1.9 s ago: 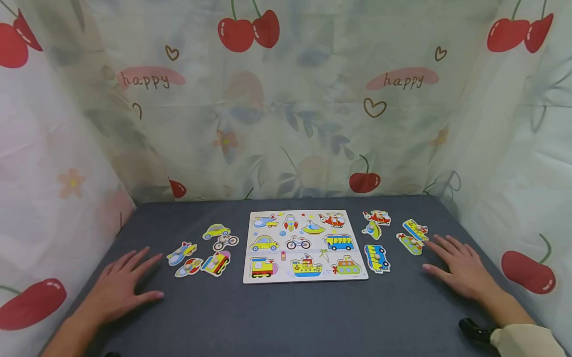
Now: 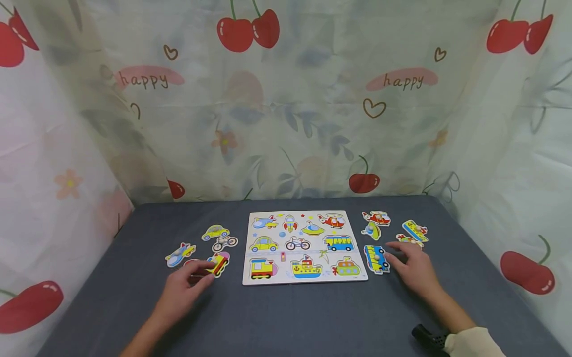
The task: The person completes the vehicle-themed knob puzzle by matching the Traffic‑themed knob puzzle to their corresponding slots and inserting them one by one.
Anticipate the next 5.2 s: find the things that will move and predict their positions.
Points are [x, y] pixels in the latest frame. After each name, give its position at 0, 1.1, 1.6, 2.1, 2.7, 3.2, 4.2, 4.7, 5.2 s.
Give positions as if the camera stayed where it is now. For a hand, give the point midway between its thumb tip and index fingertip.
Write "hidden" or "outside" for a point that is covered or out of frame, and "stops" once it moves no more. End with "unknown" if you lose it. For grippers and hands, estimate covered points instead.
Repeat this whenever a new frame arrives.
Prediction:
blue and yellow bus puzzle piece: [376, 260] [376, 260] [376, 259] [376, 256] [367, 244] [355, 239] [337, 241] stops
left hand: [218, 267] [247, 272] [253, 269] stops
right hand: [382, 247] [372, 253] [372, 253] [373, 251] [364, 240] [353, 235] [337, 237] stops

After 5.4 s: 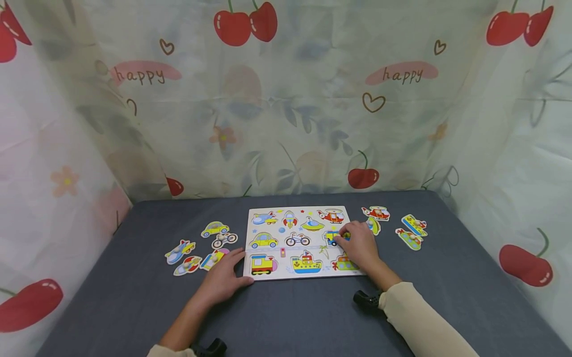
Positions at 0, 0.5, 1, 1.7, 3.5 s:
yellow UFO puzzle piece: [373, 226] [373, 226] [371, 226] [369, 225] [353, 218]
right hand: [335, 235] [336, 233] [344, 226] [360, 221] [352, 214]

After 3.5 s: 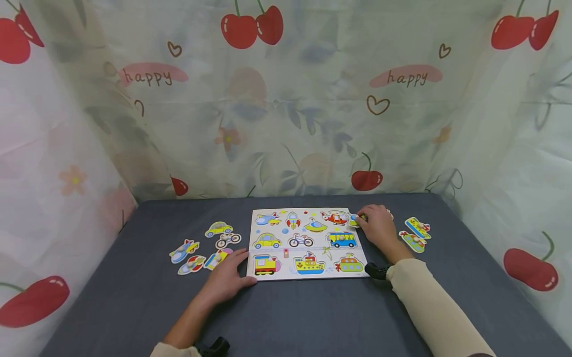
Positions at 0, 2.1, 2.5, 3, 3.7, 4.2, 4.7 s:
yellow UFO puzzle piece: [357, 220] [314, 226] stops
right hand: [355, 216] [316, 223] [316, 224] [318, 225] [338, 217] [352, 213] [363, 212]

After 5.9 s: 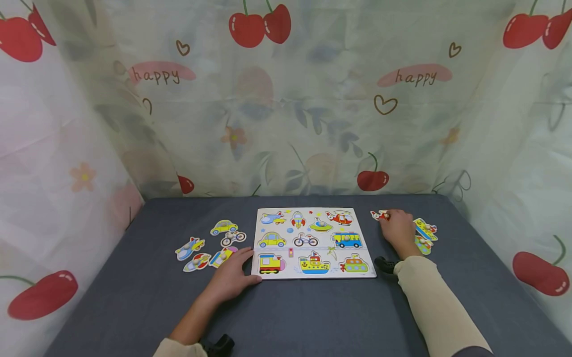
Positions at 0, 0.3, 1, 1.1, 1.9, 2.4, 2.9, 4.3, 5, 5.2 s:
red helicopter puzzle piece: [382, 215] [383, 217] [373, 216] [370, 216] [349, 216] [340, 216] stops
right hand: [382, 215] [384, 216] [373, 214] [371, 214] [350, 212] [340, 214] [338, 214] [338, 216] [351, 221] [360, 225]

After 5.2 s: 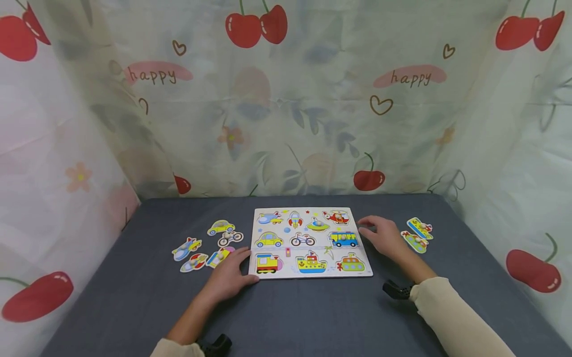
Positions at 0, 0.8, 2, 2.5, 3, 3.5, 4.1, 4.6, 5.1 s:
green submarine puzzle piece: [415, 242] hidden [413, 241] [408, 244] [398, 247] [383, 250] [370, 255] [357, 261] [352, 264]
right hand: [357, 224] [391, 232] [412, 238] [406, 240] [397, 241] [382, 244] [367, 248] [359, 254] [353, 256]

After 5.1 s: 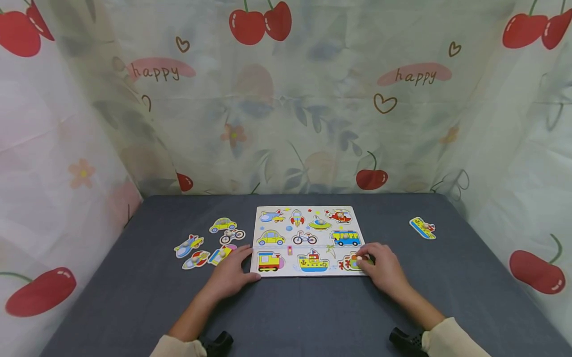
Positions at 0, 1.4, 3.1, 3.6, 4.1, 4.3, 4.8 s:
right hand: [355, 256] [349, 256] [372, 229] [390, 220] [405, 219] [410, 220] [420, 223]

